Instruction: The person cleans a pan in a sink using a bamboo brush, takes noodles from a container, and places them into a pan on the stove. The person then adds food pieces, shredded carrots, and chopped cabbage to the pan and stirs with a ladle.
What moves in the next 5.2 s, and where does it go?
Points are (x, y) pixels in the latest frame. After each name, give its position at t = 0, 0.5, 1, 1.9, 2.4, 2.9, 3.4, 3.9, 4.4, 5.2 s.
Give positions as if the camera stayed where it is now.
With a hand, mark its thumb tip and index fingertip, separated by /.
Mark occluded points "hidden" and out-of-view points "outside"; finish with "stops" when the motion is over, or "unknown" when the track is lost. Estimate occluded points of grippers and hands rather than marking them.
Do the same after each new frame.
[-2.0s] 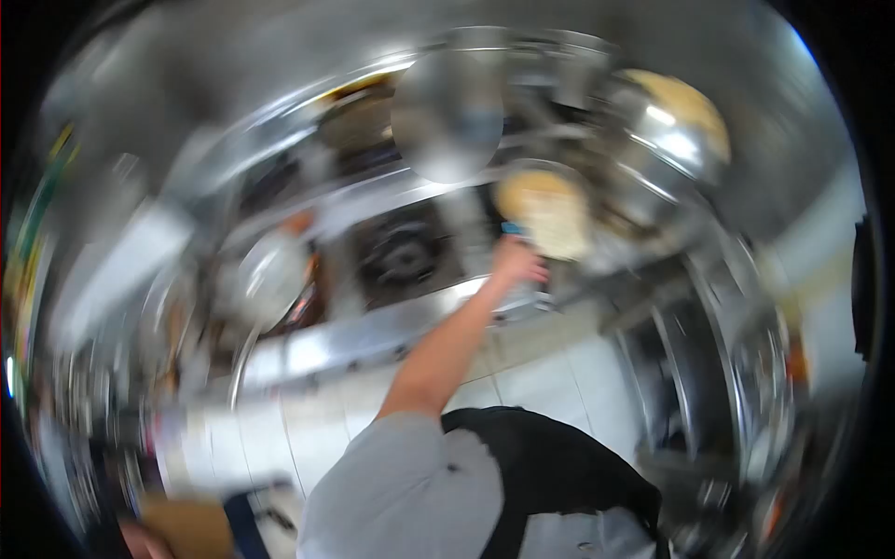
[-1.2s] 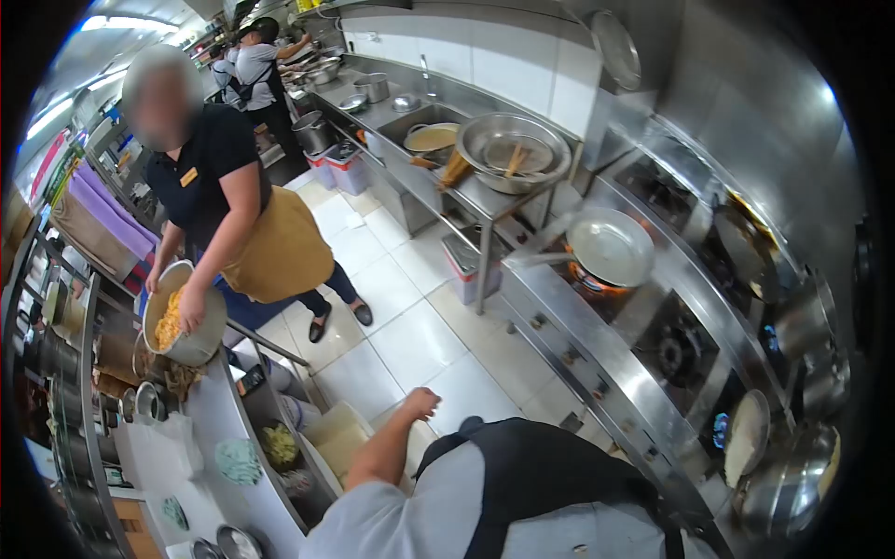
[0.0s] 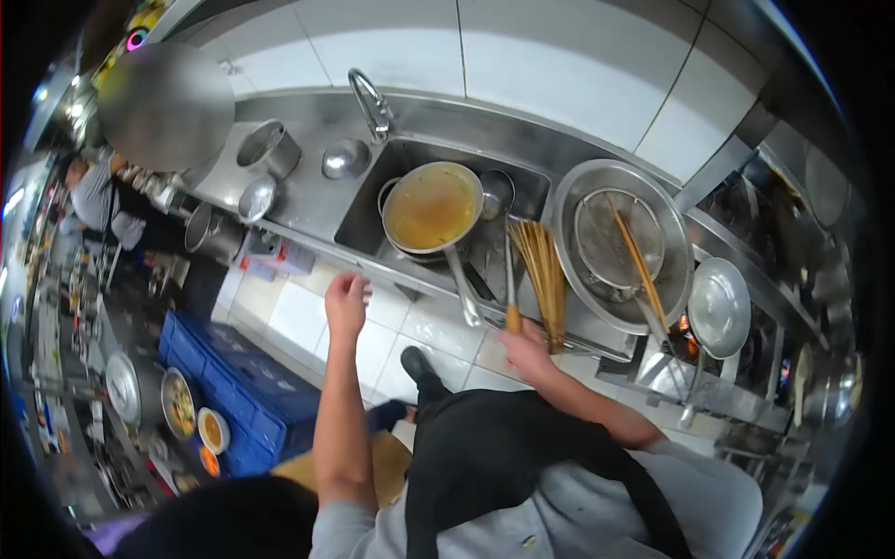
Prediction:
steel ladle with wooden handle: (508, 252) (442, 204) (375, 219) (433, 252) (451, 252) (598, 449) (641, 545) (779, 496) (810, 462) (813, 427)
chrome faucet handle: (379, 134) (389, 120) (379, 134) (379, 134) (389, 119) hidden hidden hidden hidden hidden
left hand: (360, 276)/(363, 278) (388, 121)/(390, 111) (377, 176)/(383, 165) (410, 158)/(418, 164) (395, 121)/(395, 125) (404, 293)/(403, 292) (538, 455)/(533, 449) (663, 466)/(660, 460) (792, 445)/(800, 441) (802, 395)/(801, 396)
right hand: (501, 335)/(503, 331) (445, 315)/(453, 314) (371, 301)/(380, 306) (437, 357)/(449, 344) (440, 361)/(447, 353) (519, 543)/(528, 537) outside (749, 522)/(748, 522) (791, 483)/(788, 483) (800, 462)/(801, 457)

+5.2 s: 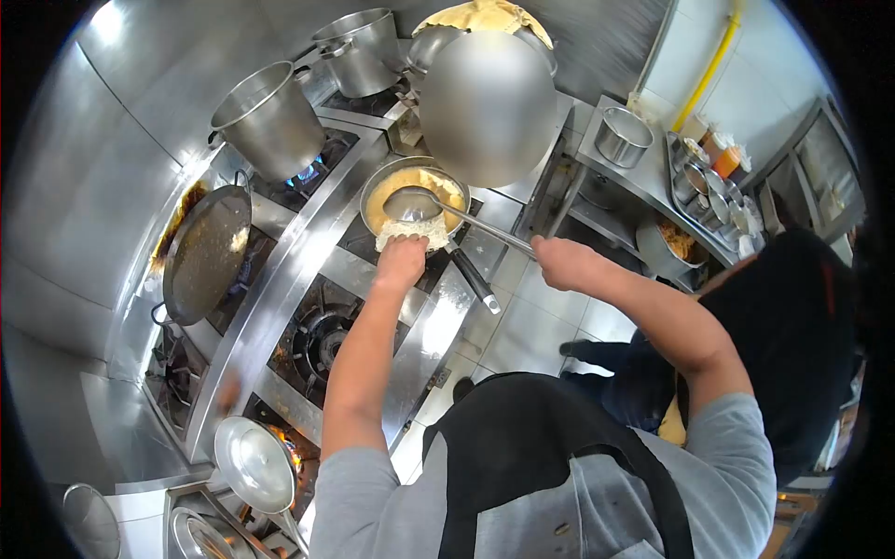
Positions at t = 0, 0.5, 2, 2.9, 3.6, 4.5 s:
steel ladle with wooden handle: (482, 226) (491, 213) (415, 346) hidden hidden hidden
bunch of white noodles: (413, 232) (420, 212) (452, 252) hidden hidden hidden
left hand: (415, 253)/(419, 248) (411, 227)/(417, 219) (533, 473)/(527, 475) (586, 498)/(586, 494) (553, 545)/(553, 544) (547, 557)/(549, 556)
right hand: (552, 265)/(544, 251) (564, 256)/(561, 247) (426, 349)/(425, 345) (518, 556)/(513, 554) outside/(538, 558) (542, 558)/(540, 555)

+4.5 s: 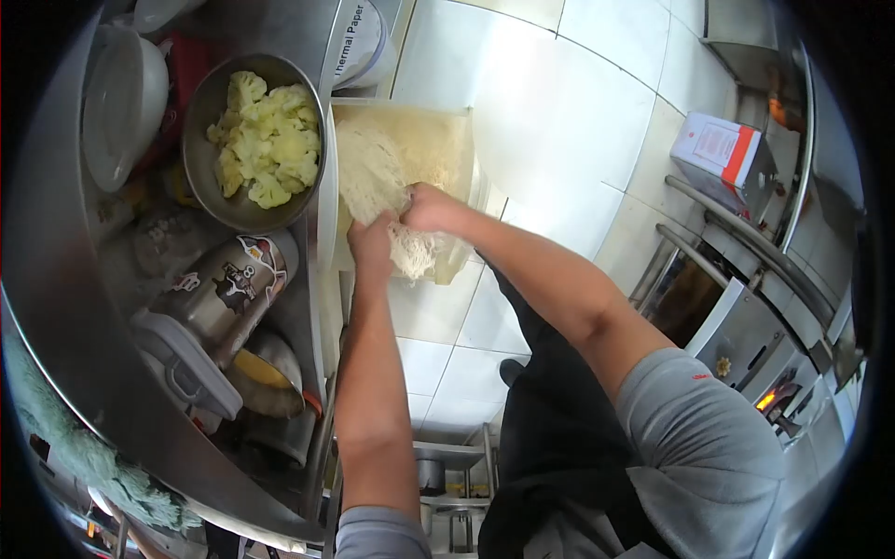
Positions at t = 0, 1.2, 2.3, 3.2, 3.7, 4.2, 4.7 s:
bunch of white noodles: (399, 235) (415, 228) (418, 326) (382, 215) (383, 227) (387, 266) (396, 267)
left hand: (389, 214)/(380, 204) (361, 212)/(371, 208) (418, 352)/(428, 327) (386, 213)/(357, 216) (374, 225)/(371, 216) (379, 260)/(381, 248) (382, 260)/(381, 250)
right hand: (405, 218)/(406, 207) (385, 169)/(393, 165) (451, 213)/(460, 198) (409, 211)/(416, 202) (420, 178)/(426, 167) (418, 194)/(425, 178) (404, 207)/(425, 184)

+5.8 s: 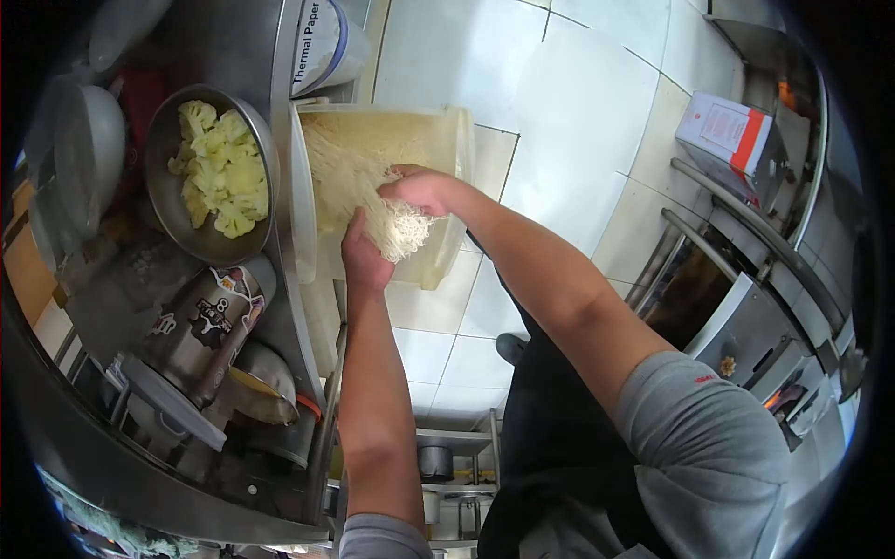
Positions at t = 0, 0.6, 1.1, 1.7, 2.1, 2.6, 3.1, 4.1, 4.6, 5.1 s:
steel ladle with wooden handle: hidden hidden hidden (654, 499) (654, 499) (654, 499) (654, 499) outside (577, 554) outside
bunch of white noodles: (389, 224) (388, 227) (381, 301) (589, 511) outside (608, 533) stops
left hand: (365, 210)/(378, 192) (369, 208)/(379, 195) (370, 315)/(395, 292) (605, 544)/(604, 522) outside (614, 539)/(623, 531) outside (605, 449)/(602, 441) (581, 482)/(579, 477) (563, 463)/(572, 453)
right hand: (377, 192)/(380, 182) (382, 167)/(386, 174) (554, 315)/(549, 315) (534, 485)/(523, 479) (487, 488)/(477, 483) (479, 501)/(475, 496) (546, 547)/(545, 540) outside outside outside

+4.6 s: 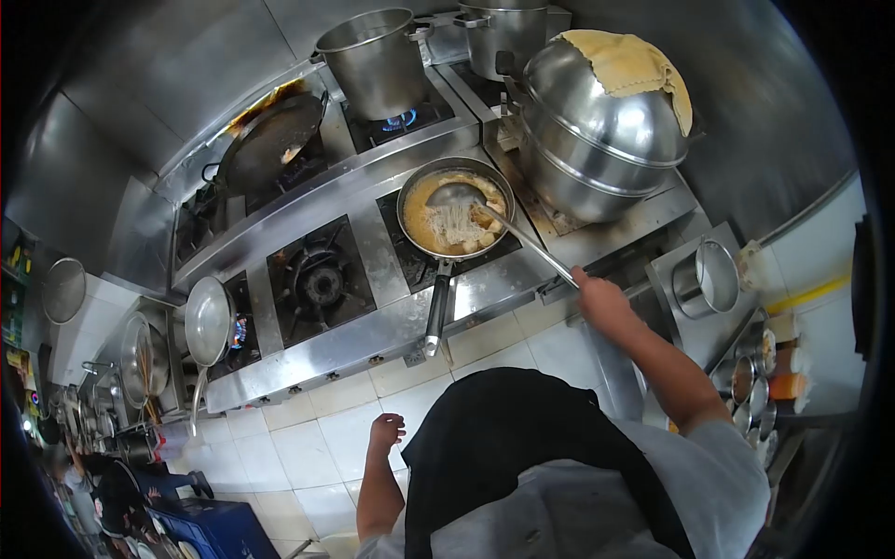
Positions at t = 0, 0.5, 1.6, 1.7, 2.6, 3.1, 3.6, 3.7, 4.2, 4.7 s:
steel ladle with wooden handle: (520, 236) (491, 225) (330, 139) (332, 143) (309, 149) (389, 145) (512, 222) (509, 230) (501, 247) (342, 303)
small fried food piece: (291, 154) (291, 154) (291, 154) (288, 158) (262, 174) (306, 145) hidden hidden hidden hidden
left hand: (399, 417)/(400, 416) (394, 451)/(390, 442) (386, 480)/(386, 479) (388, 478)/(387, 478) (392, 472)/(392, 470) (388, 465)/(392, 463) (401, 426)/(402, 423) (407, 431)/(408, 429) (383, 476)/(386, 475) (373, 507)/(377, 505)
right hand: (590, 294)/(582, 282) (553, 293)/(539, 279) (376, 158)/(367, 150) (378, 159)/(369, 152) (353, 153)/(349, 153) (441, 164)/(425, 163) (573, 284)/(568, 266) (572, 292)/(567, 275) (560, 317)/(555, 300) (355, 360)/(358, 353)

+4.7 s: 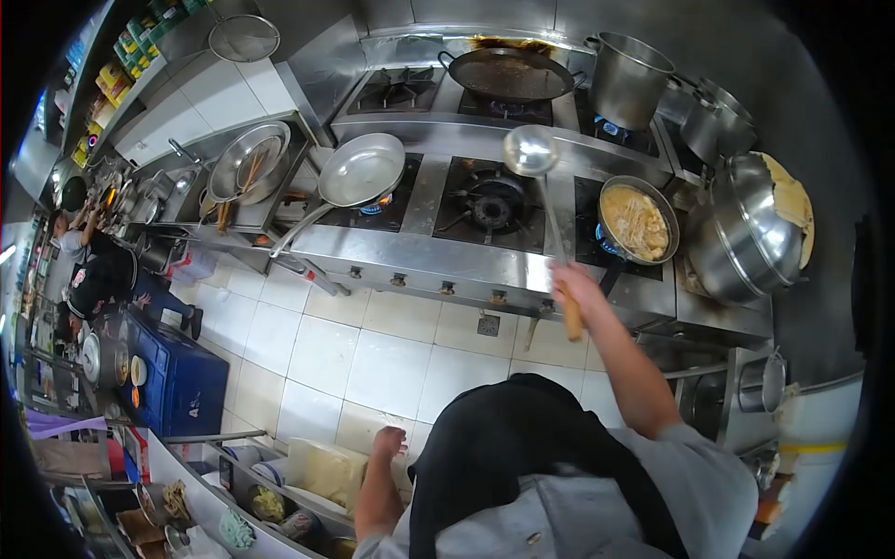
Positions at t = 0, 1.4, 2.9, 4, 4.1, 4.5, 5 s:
steel ladle with wooden handle: (552, 224) hidden (517, 193) (517, 193) (517, 193) (517, 193) hidden
bunch of white spring rolls: hidden outside (370, 234) (497, 74) (497, 74) (497, 74) hidden
left hand: (403, 432)/(405, 432) outside (365, 230)/(387, 229) (377, 272)/(385, 275) (340, 327)/(343, 329) (330, 462)/(335, 468) (351, 476)/(362, 476)
right hand: (552, 271)/(552, 268) (330, 375)/(334, 366) (365, 195)/(367, 192) (446, 236)/(449, 238) (465, 154)/(468, 155) (389, 139)/(393, 135) (310, 360)/(314, 355)

